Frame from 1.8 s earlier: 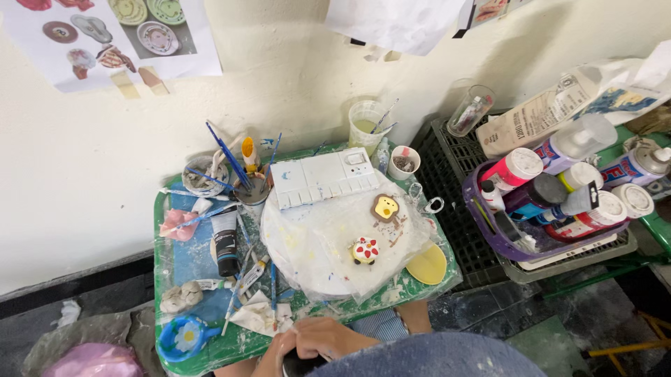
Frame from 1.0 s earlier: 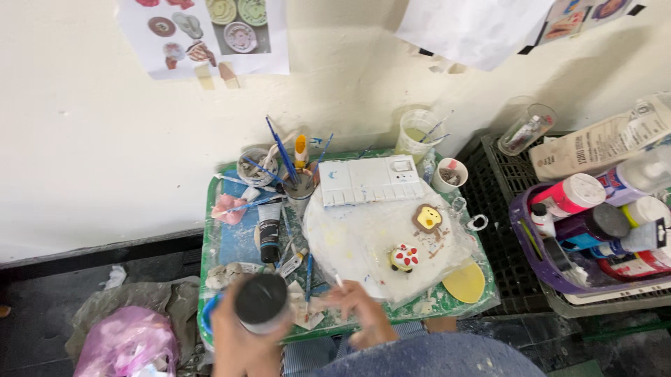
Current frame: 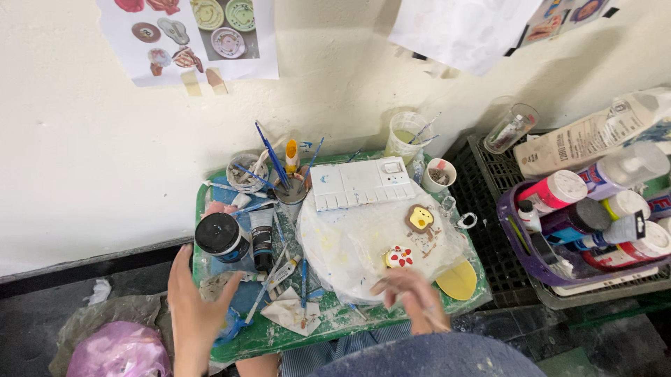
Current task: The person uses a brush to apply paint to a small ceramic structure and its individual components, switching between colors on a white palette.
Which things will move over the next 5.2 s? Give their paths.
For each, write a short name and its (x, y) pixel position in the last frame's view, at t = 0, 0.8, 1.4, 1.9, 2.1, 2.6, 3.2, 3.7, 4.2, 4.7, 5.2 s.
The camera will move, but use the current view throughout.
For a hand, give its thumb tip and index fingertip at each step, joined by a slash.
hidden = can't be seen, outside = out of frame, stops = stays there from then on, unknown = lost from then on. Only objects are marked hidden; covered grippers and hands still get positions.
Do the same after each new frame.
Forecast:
thin blue paintbrush: (410, 262) (491, 209) (369, 177) (300, 158) (307, 149) (306, 152) (296, 150) (296, 156) stops
black and silver paint tube: (262, 238) (262, 238) (262, 238) (262, 238) (262, 238) (262, 238) (262, 238) (262, 238) (260, 237) (498, 282) (522, 257)
left hand: (238, 274)/(190, 246) (328, 304)/(313, 284) (303, 301)/(290, 285) (303, 303)/(290, 286) (302, 303)/(289, 285) (304, 302)/(291, 283) (304, 299)/(291, 282) (300, 294)/(291, 280) (270, 262)/(249, 252) (471, 311)/(468, 268) (494, 300)/(495, 263)
right hand: (400, 291)/(388, 277) (477, 206)/(463, 199) (284, 186)/(288, 183) (295, 180)/(306, 176) (282, 181)/(293, 179) (282, 178)/(295, 177) (284, 175)/(292, 170) (300, 156)/(305, 152) (427, 275)/(414, 265) (508, 295)/(489, 268) (531, 262)/(548, 259)

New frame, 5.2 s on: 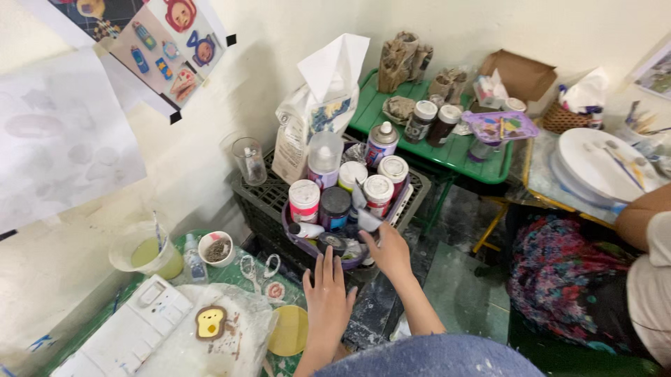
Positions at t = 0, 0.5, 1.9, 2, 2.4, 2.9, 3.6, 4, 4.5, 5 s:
black and silver paint tube: (362, 226) (416, 198) stops
small clear bottle with black cap: hidden hidden hidden hidden hidden outside (217, 372) (353, 230) (406, 214) (410, 215)
left hand: (353, 289)/(335, 257) (309, 363)/(306, 345) (83, 360)/(71, 370) (83, 359)/(71, 370) (82, 359)/(70, 374) outside outside/(181, 372) outside (320, 336)/(316, 313) (371, 273)/(363, 235)
right hand: (363, 232)/(373, 220) (411, 238)/(431, 220) (338, 285)/(335, 294) (340, 283)/(336, 293) (337, 285)/(335, 296) (329, 292)/(328, 304) (247, 374)/(233, 339) (349, 241)/(357, 222) (399, 221)/(419, 205) (395, 223)/(427, 199)

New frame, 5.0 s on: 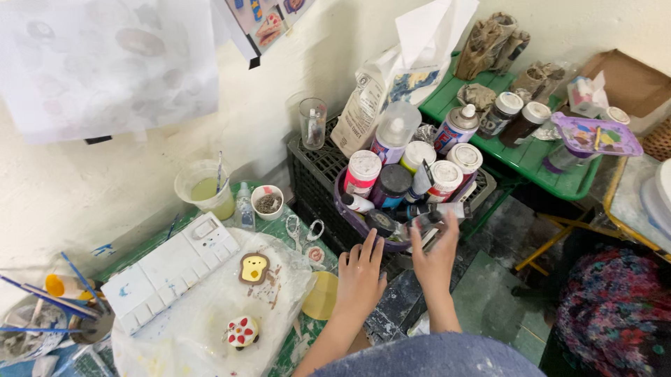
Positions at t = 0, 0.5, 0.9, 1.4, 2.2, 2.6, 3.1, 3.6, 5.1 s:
white folding paint palette: (171, 272) (171, 272) (171, 272) (171, 272) (171, 272) (171, 272) (171, 272) (171, 272) (155, 268)
round white turntable: (204, 319) (204, 319) (204, 319) (204, 317) (206, 318) (201, 321) (202, 321) (195, 323) (194, 332)
paint-stained clear plastic sheet: (236, 314) (236, 314) (236, 314) (229, 324) (221, 335) (214, 342) (204, 348) (196, 353) (196, 359)
toast-shaped ceramic piece: (254, 268) (254, 268) (254, 268) (257, 274) (256, 284) (238, 304) (220, 312) (208, 316) (208, 316)
strawberry cake ceramic piece: (242, 331) (242, 331) (242, 331) (231, 339) (217, 348) (191, 356) outside outside outside
left hand: (382, 279)/(378, 239) (346, 352)/(347, 330) outside/(233, 365) outside/(214, 372) outside outside outside outside (148, 308)/(113, 296)
right hand: (412, 231)/(447, 210) (420, 234)/(447, 217) (332, 291)/(333, 270) (281, 346)/(268, 323) (296, 334)/(277, 330) (277, 354)/(259, 348) (271, 359)/(265, 351) (317, 311)/(298, 298) (191, 287)/(168, 246)

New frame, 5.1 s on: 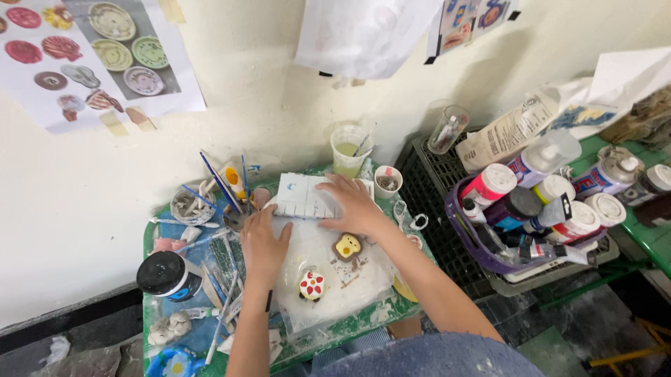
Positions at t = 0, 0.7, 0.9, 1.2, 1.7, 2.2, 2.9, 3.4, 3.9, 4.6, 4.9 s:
white folding paint palette: (312, 197) (310, 197) (312, 202) (306, 199) (299, 198) (301, 199) (298, 200) (295, 205) (286, 189) (259, 170) (248, 155)
paint-stained clear plastic sheet: (330, 274) (330, 274) (330, 274) (330, 274) (330, 274) (330, 274) (330, 274) (330, 274) (330, 274) (330, 274) (308, 276)
toast-shaped ceramic piece: (347, 246) (347, 246) (347, 246) (347, 246) (347, 246) (347, 246) (347, 246) (350, 247) (353, 248) (352, 249) (334, 265)
strawberry cake ceramic piece: (311, 286) (311, 286) (311, 286) (311, 286) (311, 286) (311, 286) (311, 286) (311, 286) (311, 286) (311, 286) (283, 257)
left hand: (290, 225)/(274, 205) (311, 211)/(299, 177) (311, 213)/(303, 183) (282, 208)/(287, 193) (260, 199)/(274, 195) (266, 205)/(272, 185) (268, 188)/(284, 191) (274, 244)/(268, 223) (236, 210)/(240, 196) (200, 194)/(203, 179) (181, 190)/(184, 170)
right hand: (323, 225)/(320, 186) (314, 220)/(304, 176) (318, 220)/(307, 180) (338, 188)/(323, 177) (332, 194)/(342, 166) (322, 199)/(341, 158) (332, 193)/(338, 170) (348, 279)/(356, 238) (351, 267)/(358, 229) (383, 255)/(393, 227) (394, 280)/(393, 257)

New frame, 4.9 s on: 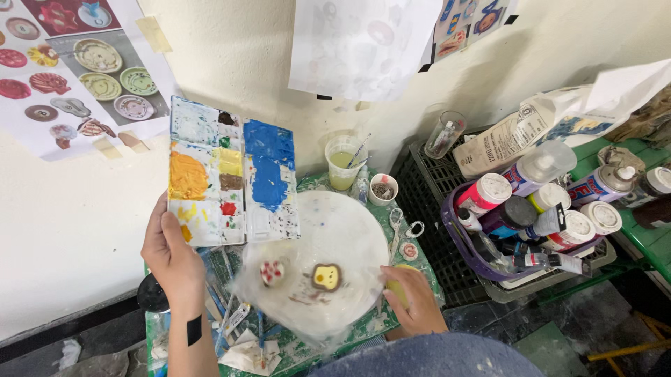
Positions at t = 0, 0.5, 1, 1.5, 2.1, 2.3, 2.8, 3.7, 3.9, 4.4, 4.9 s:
white folding paint palette: (233, 176) (240, 193) (308, 267) (338, 279) (329, 277) stops
paint-stained clear plastic sheet: (299, 290) (276, 271) (289, 243) (302, 218) stops
toast-shaped ceramic piece: (326, 276) (293, 264) (292, 250) (290, 236) stops
strawberry cake ceramic piece: (273, 273) (292, 246) (309, 222) (324, 202) stops
light blue paintbrush with white end: (260, 328) (260, 328) (260, 328) (260, 328) (260, 328) (260, 328) (260, 328) (260, 328) (243, 335) outside (328, 358)
left hand: (166, 214)/(169, 192) (162, 240)/(165, 216) (224, 268)/(234, 256) (296, 263)/(296, 247) (226, 306)/(219, 291) (210, 347)/(201, 339) (258, 351)/(243, 344) (234, 342)/(225, 342) (229, 354)/(216, 356) outside outside
right hand: (386, 290)/(384, 266) (370, 298)/(367, 283) (391, 318)/(380, 309) (409, 286)/(396, 275) (407, 291)/(410, 273) (387, 296)/(404, 272) (377, 300)/(380, 280) (404, 300)/(404, 284) (407, 306)/(406, 293) outside/(307, 358) (326, 353)/(320, 352)

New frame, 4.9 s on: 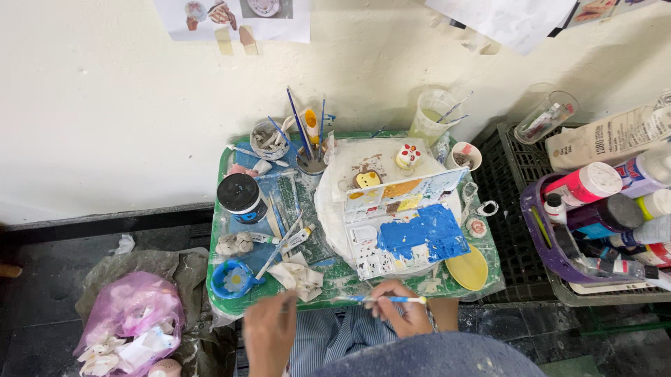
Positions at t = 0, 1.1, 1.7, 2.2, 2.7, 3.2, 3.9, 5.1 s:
light blue paintbrush with white end: (393, 299) (327, 247) (330, 255) (328, 266) stops
pink and white paintbrush: hidden hidden hidden (348, 278) (396, 299) (448, 268) (445, 278) (406, 300)
left hand: (294, 299)/(291, 294) (313, 292)/(310, 268) (305, 285)/(293, 270) (301, 279)/(289, 259) (368, 285)/(369, 276) (379, 272)/(382, 257) (394, 255)/(397, 244) (303, 296)/(294, 285)
right hand: (381, 299)/(374, 297) (329, 286)/(329, 253) (335, 280)/(337, 270) (368, 289)/(373, 282) (405, 313)/(408, 295) (448, 271)/(447, 265) (446, 280)/(444, 274) (404, 307)/(404, 295)

